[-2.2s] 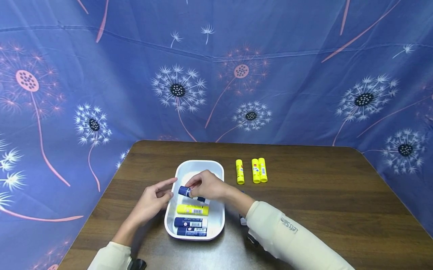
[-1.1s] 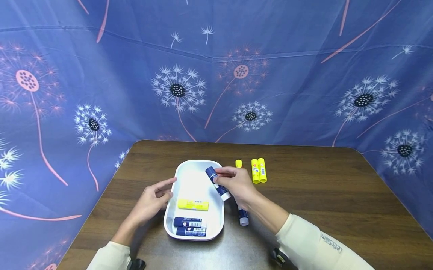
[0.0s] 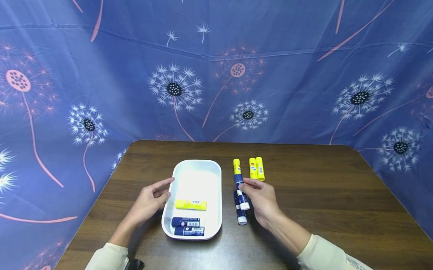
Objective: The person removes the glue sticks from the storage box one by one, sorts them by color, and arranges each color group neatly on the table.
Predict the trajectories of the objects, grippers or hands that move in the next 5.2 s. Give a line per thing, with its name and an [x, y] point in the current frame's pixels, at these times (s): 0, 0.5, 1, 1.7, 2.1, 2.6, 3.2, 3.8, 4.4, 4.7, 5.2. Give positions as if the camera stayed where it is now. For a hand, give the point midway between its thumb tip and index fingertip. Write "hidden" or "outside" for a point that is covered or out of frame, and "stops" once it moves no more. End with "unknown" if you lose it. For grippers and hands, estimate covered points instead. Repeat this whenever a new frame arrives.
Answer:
blue glue stick: [242, 192] [254, 205] [254, 208] [254, 211] [255, 211] [255, 205] stops
right hand: [244, 184] [258, 198] [258, 202] [257, 202] [262, 196] [245, 170] [201, 179] [187, 197] [187, 208] [188, 208] [185, 199]

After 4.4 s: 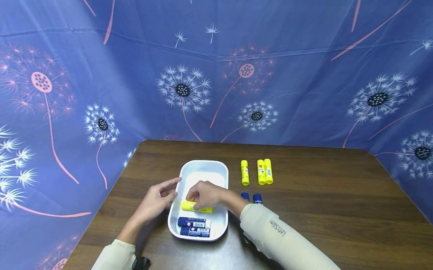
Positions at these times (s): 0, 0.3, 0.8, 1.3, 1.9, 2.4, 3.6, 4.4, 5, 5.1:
yellow glue stick: [197, 207] [197, 207] [194, 199] [212, 169] [243, 155] [269, 157] [281, 172] [278, 172] stops
right hand: [194, 208] [194, 208] [191, 199] [209, 166] [244, 149] [272, 151] [287, 169] [289, 155] [243, 160] [236, 162]

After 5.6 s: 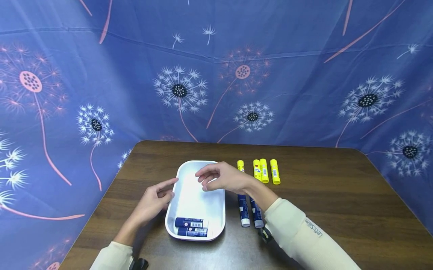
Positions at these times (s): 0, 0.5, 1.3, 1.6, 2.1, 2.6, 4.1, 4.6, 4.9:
blue glue stick: [191, 223] [191, 223] [192, 223] [192, 223] [194, 205] [216, 189] [276, 206] [275, 209] [275, 210]
right hand: [203, 184] [189, 212] [187, 226] [188, 225] [191, 206] [211, 186] [280, 198] [279, 202] [277, 203]

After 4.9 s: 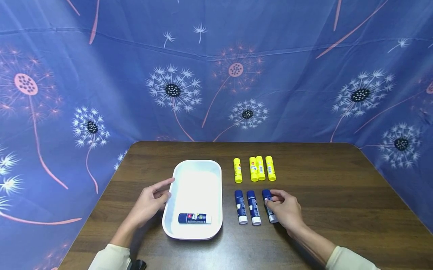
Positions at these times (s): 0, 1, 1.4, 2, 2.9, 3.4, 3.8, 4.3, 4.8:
blue glue stick: [195, 218] [195, 218] [195, 218] [195, 218] [192, 220] [191, 210] [213, 192] [241, 186] [270, 186]
right hand: [273, 199] [246, 179] [216, 189] [190, 215] [190, 226] [189, 212] [209, 190] [237, 180] [269, 179]

